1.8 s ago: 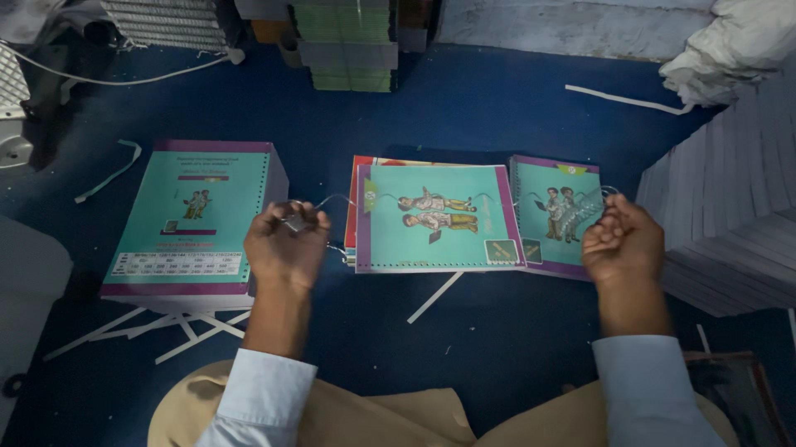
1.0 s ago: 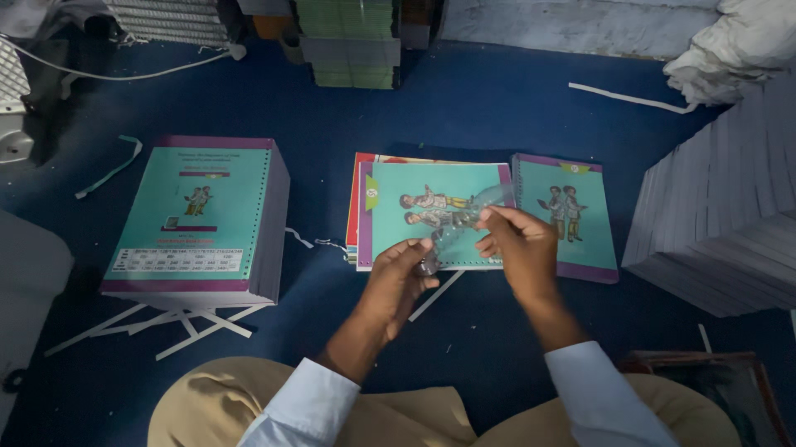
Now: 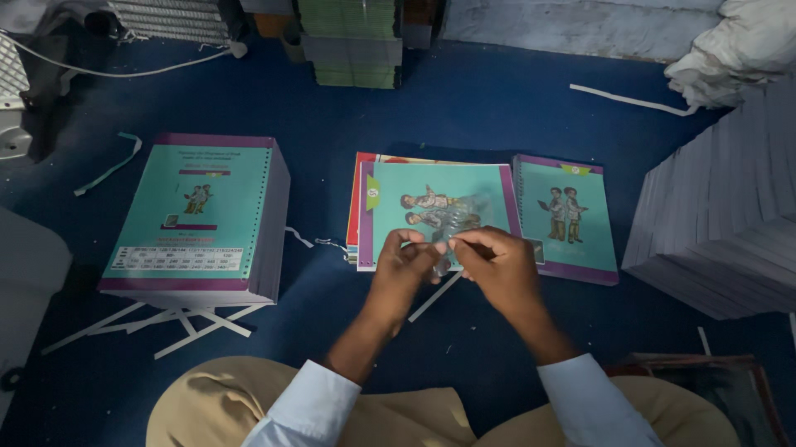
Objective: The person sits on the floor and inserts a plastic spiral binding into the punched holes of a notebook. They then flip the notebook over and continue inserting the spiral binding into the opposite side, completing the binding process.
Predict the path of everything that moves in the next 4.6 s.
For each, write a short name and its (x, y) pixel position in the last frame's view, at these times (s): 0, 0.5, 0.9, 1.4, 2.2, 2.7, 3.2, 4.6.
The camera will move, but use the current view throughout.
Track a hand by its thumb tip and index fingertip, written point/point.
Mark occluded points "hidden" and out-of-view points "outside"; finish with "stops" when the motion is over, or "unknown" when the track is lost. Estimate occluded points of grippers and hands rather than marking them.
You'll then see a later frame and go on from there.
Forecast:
clear plastic spiral coil: (453, 227) (455, 225) (452, 228) (470, 208) (529, 203) (514, 201) (520, 188) (396, 219)
left hand: (438, 246)/(425, 239) (428, 243)/(439, 259) (421, 240)/(424, 247) (370, 216)/(379, 233) (226, 197)/(226, 207) (181, 217)/(178, 220) (349, 201)/(359, 211) (381, 221)/(385, 203)
right hand: (453, 245)/(452, 238) (466, 235)/(464, 225) (462, 237)/(461, 228) (537, 203)/(537, 206) (632, 196)/(631, 202) (666, 197)/(664, 203) (579, 184)/(575, 184) (411, 280)/(408, 265)

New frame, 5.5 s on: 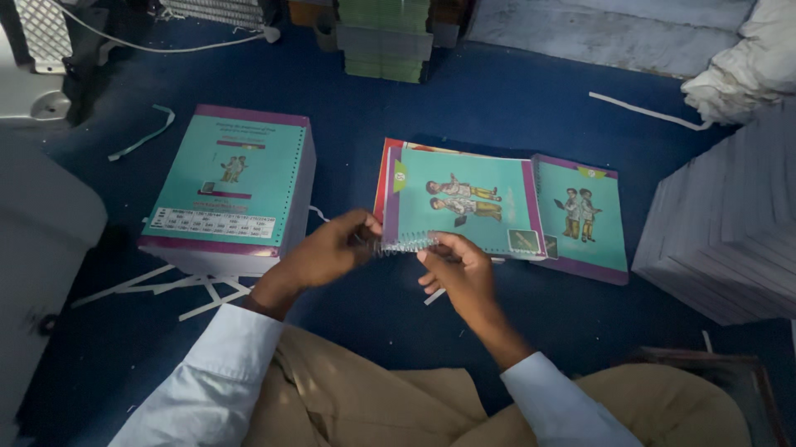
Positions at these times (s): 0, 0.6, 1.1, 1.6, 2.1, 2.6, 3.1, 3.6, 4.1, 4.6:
clear plastic spiral coil: (398, 245) (390, 252) (387, 251) (390, 251) (390, 245) (391, 248) (355, 252) (346, 260) stops
left hand: (370, 252)/(381, 233) (405, 270)/(412, 249) (405, 268)/(403, 250) (403, 268)/(409, 251) (400, 261)/(406, 235) (401, 264)/(407, 236) (378, 256)/(378, 244) (378, 244)/(381, 241) (377, 245)/(378, 244) (379, 245)/(374, 251)
right hand: (422, 255)/(426, 235) (409, 265)/(407, 248) (417, 261)/(409, 255) (422, 255)/(416, 250) (431, 246)/(427, 249) (423, 250)/(415, 251) (415, 260)/(412, 261) (402, 276)/(398, 278) (402, 275)/(397, 277) (400, 259)/(394, 260)

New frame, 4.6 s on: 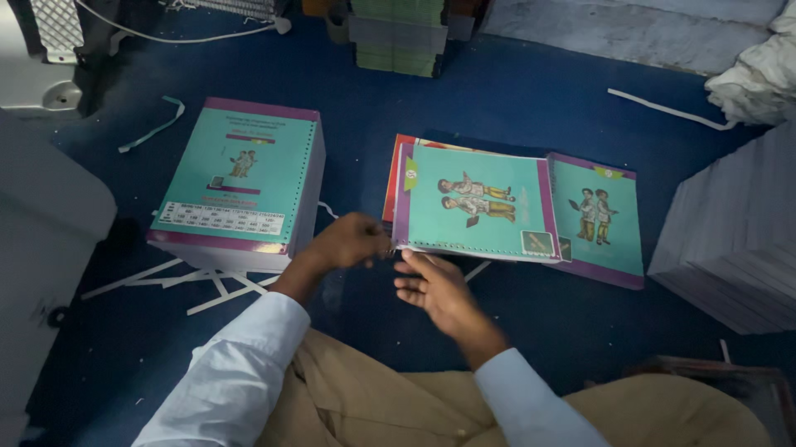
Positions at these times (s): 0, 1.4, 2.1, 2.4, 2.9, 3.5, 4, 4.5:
left hand: (389, 241)/(384, 246) (398, 234)/(400, 243) (398, 232)/(399, 245) (397, 236)/(397, 247) (399, 236)/(399, 246) stops
right hand: (411, 255)/(404, 257) (404, 247)/(395, 254) (404, 246)/(392, 255) (403, 245)/(388, 253) (404, 244)/(389, 251) (406, 241)/(391, 255) stops

